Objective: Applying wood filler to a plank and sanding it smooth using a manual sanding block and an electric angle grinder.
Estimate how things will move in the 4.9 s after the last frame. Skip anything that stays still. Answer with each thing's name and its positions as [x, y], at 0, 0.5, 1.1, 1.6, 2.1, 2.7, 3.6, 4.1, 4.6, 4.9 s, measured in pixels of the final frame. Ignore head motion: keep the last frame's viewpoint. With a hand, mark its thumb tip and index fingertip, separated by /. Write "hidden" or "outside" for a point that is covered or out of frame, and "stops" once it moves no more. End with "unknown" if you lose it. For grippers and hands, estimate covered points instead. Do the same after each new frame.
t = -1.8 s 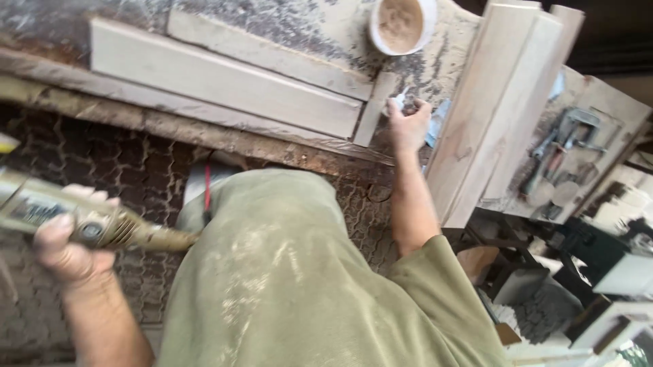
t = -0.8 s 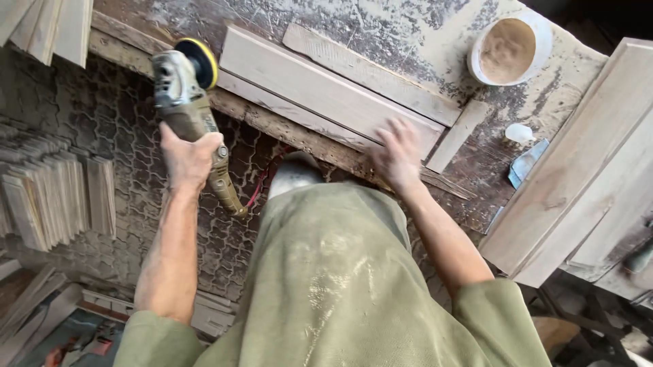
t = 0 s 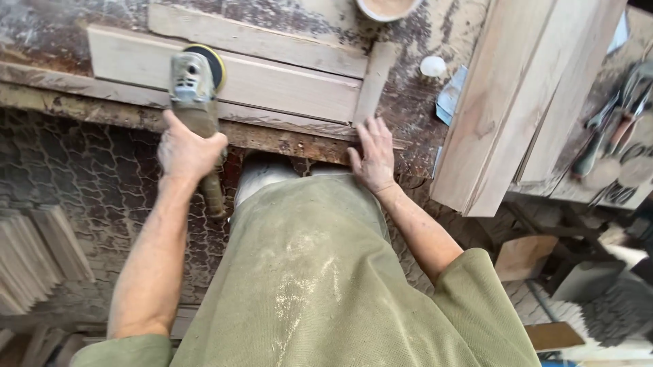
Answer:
angle grinder with yellow sanding disc: [196, 117] [312, 130] [297, 126] [181, 119] [243, 121] [211, 127] [164, 121] [324, 143] [145, 137] [184, 133]
left hand: [218, 137]/[179, 116] [313, 155]/[289, 127] [306, 152]/[282, 128] [204, 143]/[155, 120] [245, 145]/[216, 121] [225, 150]/[185, 126] [181, 142]/[142, 122] [312, 164]/[297, 138] [166, 154]/[123, 138] [192, 162]/[157, 140]
right hand: [349, 149]/[357, 125] [364, 147]/[381, 124] [365, 148]/[380, 125] [356, 100]/[391, 79] [378, 79]/[388, 74] [350, 90]/[391, 75] [347, 83]/[387, 72] [353, 81]/[395, 64] [360, 86]/[396, 72] [360, 84]/[397, 71]

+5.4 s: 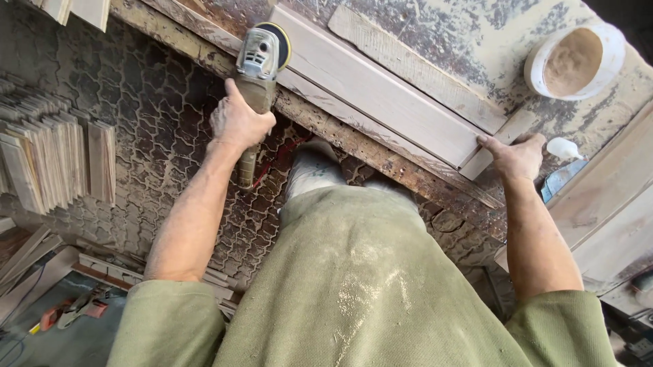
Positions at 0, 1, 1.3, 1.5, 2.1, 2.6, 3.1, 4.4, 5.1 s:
angle grinder with yellow sanding disc: [255, 92] [334, 126] [233, 88] [263, 99] [283, 82] [416, 138] [344, 114] [161, 195] [174, 202]
pale wooden plank: [375, 90] [375, 90] [375, 90] [375, 90] [375, 90] [375, 90] [375, 90] [397, 105] outside
left hand: [265, 115]/[237, 87] [326, 151]/[311, 120] [248, 113]/[215, 83] [272, 125]/[244, 92] [297, 110]/[261, 77] [403, 165]/[391, 127] [345, 138]/[322, 108] [165, 196]/[158, 190] [176, 204]/[172, 198]
right hand: [479, 134]/[520, 141] [471, 128]/[510, 131] [473, 129]/[511, 132] [474, 127]/[513, 132] [491, 135]/[517, 137] [500, 174]/[507, 172] [444, 121]/[460, 108] [402, 102]/[418, 105] outside

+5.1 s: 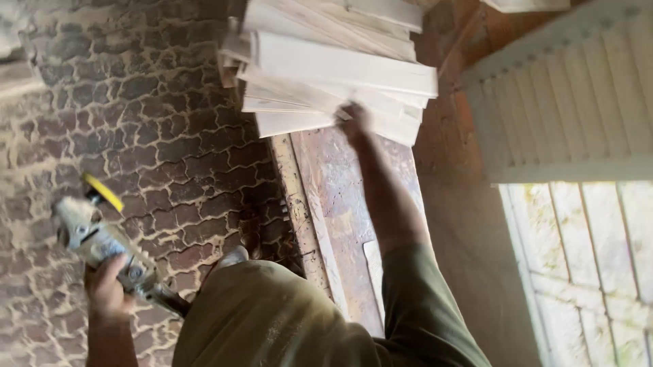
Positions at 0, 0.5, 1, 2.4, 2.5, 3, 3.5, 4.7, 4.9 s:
angle grinder with yellow sanding disc: [112, 255] [172, 244] [230, 234] [213, 223] [228, 229] [291, 229] [325, 197] [334, 329] [341, 315]
pale wooden plank with dark knot: outside outside outside [350, 241] [351, 240] [363, 261] [355, 257] stops
right hand: [342, 109]/[337, 106] [358, 281]/[364, 266] outside [335, 271]/[362, 256] [335, 271]/[360, 257] [347, 288]/[370, 276] [327, 336]/[349, 330] [339, 360]/[338, 358] [340, 359]/[338, 359]

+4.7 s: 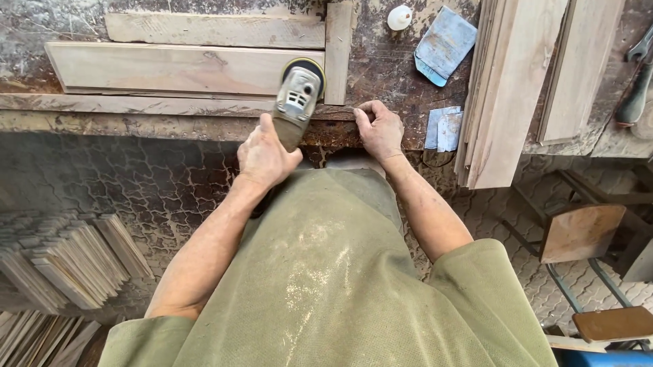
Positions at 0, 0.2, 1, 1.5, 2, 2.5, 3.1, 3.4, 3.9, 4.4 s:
angle grinder with yellow sanding disc: [291, 124] [264, 117] [95, 125] [191, 115] [289, 98] [87, 126] [300, 120] [211, 127] [113, 135] [304, 125]
left hand: [293, 150]/[269, 126] [279, 143]/[248, 119] [130, 139]/[80, 130] [208, 135]/[169, 115] [288, 127]/[263, 96] [116, 136]/[76, 128] [293, 149]/[274, 118] [220, 147]/[189, 129] [138, 149]/[98, 138] [296, 152]/[281, 125]
right hand: [357, 114]/[358, 112] [356, 113]/[359, 113] [339, 83]/[367, 77] [335, 83]/[365, 77] [347, 72]/[363, 70] [331, 59]/[371, 46] [332, 53]/[367, 43] [323, 59]/[363, 39] [330, 54]/[369, 34] [322, 50]/[363, 30]

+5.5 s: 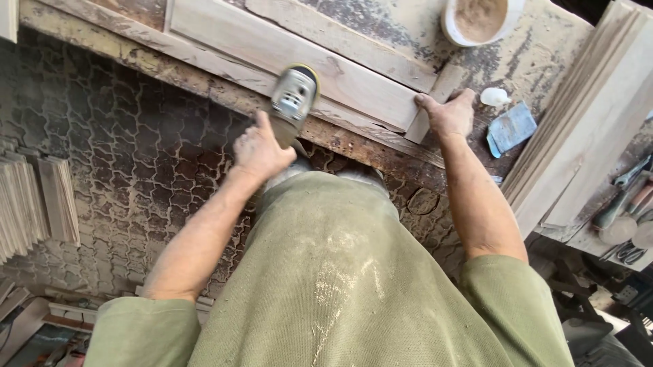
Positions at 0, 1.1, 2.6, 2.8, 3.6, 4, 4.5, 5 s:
angle grinder with yellow sanding disc: [285, 124] [88, 104] hidden [106, 16] [124, 31] stops
small white glue bottle: [494, 97] [494, 97] [494, 97] [494, 97] hidden hidden hidden [398, 204]
left hand: [289, 148]/[262, 118] [110, 117]/[80, 89] unknown
right hand: [416, 98]/[452, 97] [171, 177]/[178, 145] [383, 144]/[396, 134] [433, 100]/[467, 94] [403, 169]/[401, 169] [433, 185]/[431, 166] [435, 209]/[418, 203] [610, 166]/[606, 159]

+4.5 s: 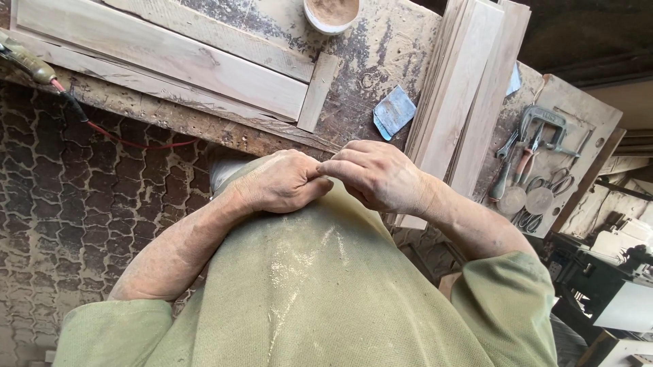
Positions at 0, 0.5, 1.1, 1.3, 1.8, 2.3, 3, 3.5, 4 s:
small white glue bottle: hidden [314, 179] [229, 149] [204, 148] [192, 134] [197, 112] [201, 110] [176, 113] [193, 78]
folded blue sandpaper: [394, 112] [394, 112] [394, 112] [394, 112] [394, 112] [394, 112] [394, 112] [394, 112] [412, 98]
left hand: [331, 183]/[314, 194] [323, 183]/[307, 190] [249, 160]/[237, 148] [222, 153]/[219, 160] [208, 135]/[200, 153] [204, 113]/[208, 127] [208, 112]/[210, 128] [195, 116]/[195, 128] [204, 97]/[198, 111]
right hand: [337, 170]/[323, 169] [454, 108]/[446, 101] [335, 17]/[327, 15] [330, 10]/[327, 13] [326, 21]/[328, 25] [298, 107]/[299, 107] [278, 117]/[279, 115] [237, 94]/[244, 97] [404, 120]/[411, 96]

